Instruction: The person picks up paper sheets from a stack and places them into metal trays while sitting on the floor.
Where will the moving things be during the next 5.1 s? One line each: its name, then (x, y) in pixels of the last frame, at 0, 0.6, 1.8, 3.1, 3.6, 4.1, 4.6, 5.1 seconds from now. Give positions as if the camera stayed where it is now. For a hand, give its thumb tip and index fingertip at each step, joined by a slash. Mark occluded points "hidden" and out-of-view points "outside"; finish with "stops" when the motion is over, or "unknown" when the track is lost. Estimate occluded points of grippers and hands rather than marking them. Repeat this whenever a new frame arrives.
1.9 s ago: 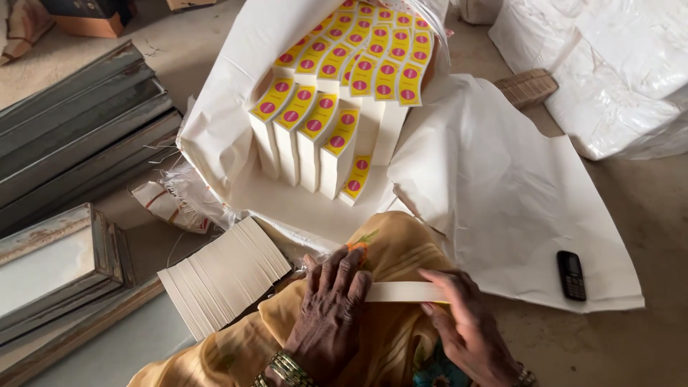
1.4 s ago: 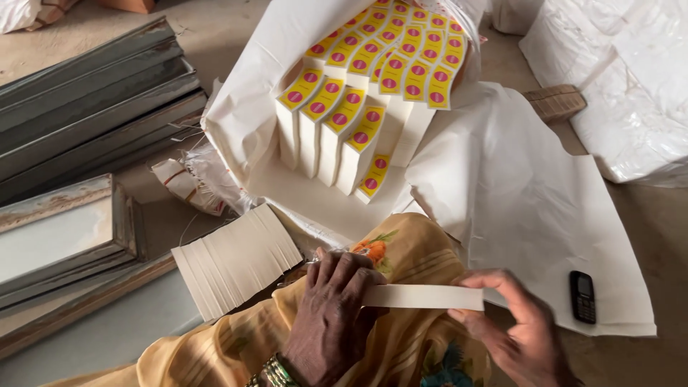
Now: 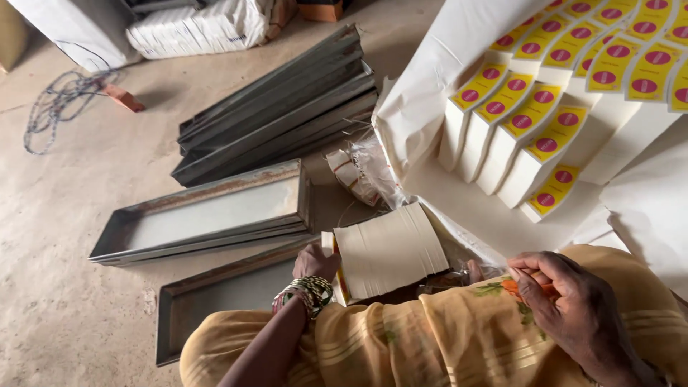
left hand: (336, 255)/(324, 257) (340, 247)/(325, 254) (441, 202)/(437, 182) (558, 154)/(558, 108) stops
right hand: (517, 277)/(519, 260) (507, 276)/(512, 267) (575, 199)/(584, 190) (530, 208)/(539, 167) (543, 208)/(534, 189) (544, 211)/(528, 194) (542, 212)/(523, 202) (542, 207)/(520, 200)

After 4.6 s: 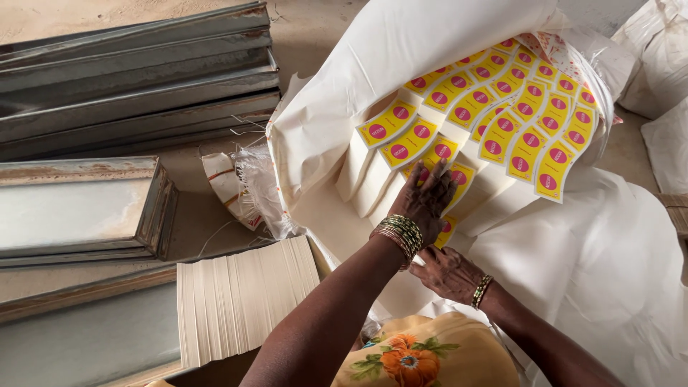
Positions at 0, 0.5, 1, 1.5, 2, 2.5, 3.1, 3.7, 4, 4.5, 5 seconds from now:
bundle of printed paper cup sheets: (457, 184) (457, 184) (457, 184) (457, 184) (457, 184) (457, 184) (457, 184) (457, 184) (457, 184) (457, 184) (464, 207)
left hand: (448, 227)/(454, 181) (448, 227)/(454, 181) (447, 226)/(453, 180) (446, 227)/(452, 181) (446, 228)/(452, 183) (378, 180)/(396, 174) (356, 192)/(350, 163) (445, 235)/(451, 187) (456, 219)/(449, 181) (368, 298)/(366, 287) (434, 236)/(432, 216)
right hand: (424, 277)/(409, 263) (424, 271)/(406, 259) (419, 278)/(402, 260) (419, 273)/(410, 258) (415, 266)/(420, 251) (349, 253)/(353, 256) (298, 251)/(302, 252) (419, 287)/(434, 254) (432, 274)/(443, 254) (419, 250)/(447, 204) (434, 236)/(441, 219)

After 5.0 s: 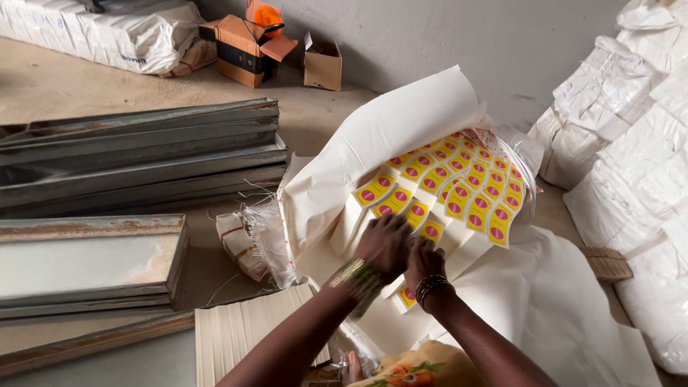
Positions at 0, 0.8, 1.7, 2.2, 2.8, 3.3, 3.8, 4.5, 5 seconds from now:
bundle of printed paper cup sheets: (428, 239) (435, 224) outside outside outside outside outside outside (169, 319)
left hand: (409, 245)/(406, 234) (404, 222)/(405, 206) outside outside outside outside outside outside (167, 332)/(152, 327)
right hand: (407, 259)/(412, 245) (431, 239)/(438, 225) outside outside outside outside outside unknown

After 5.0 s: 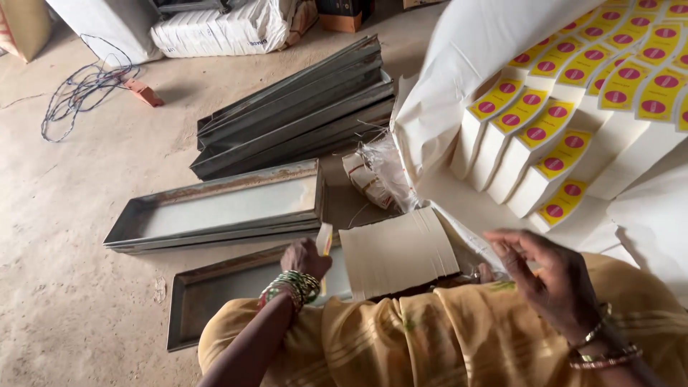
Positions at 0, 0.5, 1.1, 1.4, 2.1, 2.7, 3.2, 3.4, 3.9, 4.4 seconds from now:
bundle of printed paper cup sheets: (324, 249) (339, 267) hidden hidden hidden hidden hidden hidden hidden hidden
bundle of printed paper cup sheets: (563, 154) (563, 154) (563, 154) (563, 154) (563, 154) (563, 154) (546, 133) (549, 133) (552, 138) (558, 116)
left hand: (324, 258)/(315, 255) (345, 258)/(336, 278) (384, 237)/(382, 239) outside unknown
right hand: (502, 248)/(497, 233) (502, 247)/(499, 240) (474, 255)/(475, 250) (477, 262)/(479, 253) (482, 249)/(486, 241) (522, 183)/(551, 136) (527, 177)/(538, 145) (528, 175)/(534, 156) (532, 169)/(532, 149) (565, 143)/(566, 130)

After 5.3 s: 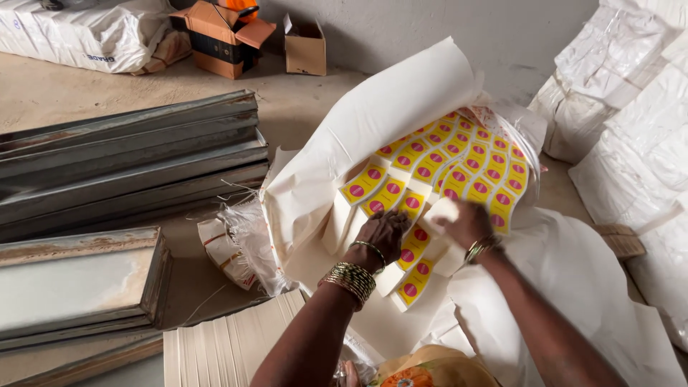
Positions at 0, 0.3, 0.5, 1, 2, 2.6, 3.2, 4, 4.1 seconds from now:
bundle of printed paper cup sheets: (441, 212) (411, 275) (481, 298) outside outside outside outside (169, 379) (127, 361)
left hand: (397, 237)/(409, 219) (399, 244)/(403, 221) (402, 254)/(413, 228) outside outside outside outside outside (136, 362)/(140, 348)
right hand: (430, 226)/(445, 212) (437, 295)/(431, 279) (508, 303)/(500, 294) outside outside outside outside outside/(473, 367) unknown

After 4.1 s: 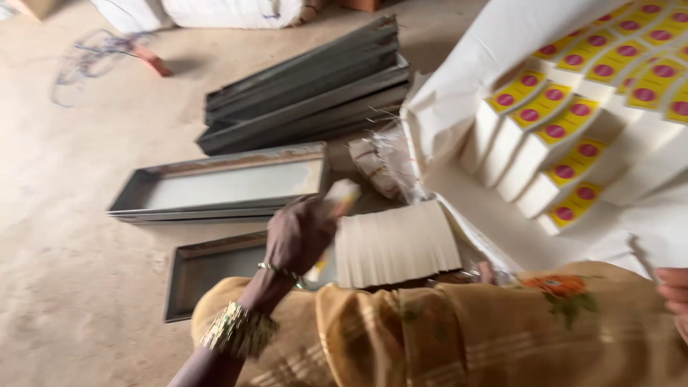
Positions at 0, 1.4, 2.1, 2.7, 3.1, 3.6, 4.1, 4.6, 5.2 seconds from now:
bundle of printed paper cup sheets: (335, 210) (329, 248) hidden hidden hidden hidden hidden hidden hidden
bundle of printed paper cup sheets: (575, 162) (575, 162) (586, 149) (595, 139) (592, 145) (612, 124) (626, 102) (591, 146) (597, 146)
left hand: (337, 221)/(339, 214) (340, 238)/(315, 237) (587, 146)/(595, 118) (586, 142)/(586, 104) (592, 133)/(583, 110) (579, 133)/(585, 107) (575, 140)/(587, 105) (578, 144)/(587, 105) (574, 149)/(589, 103)

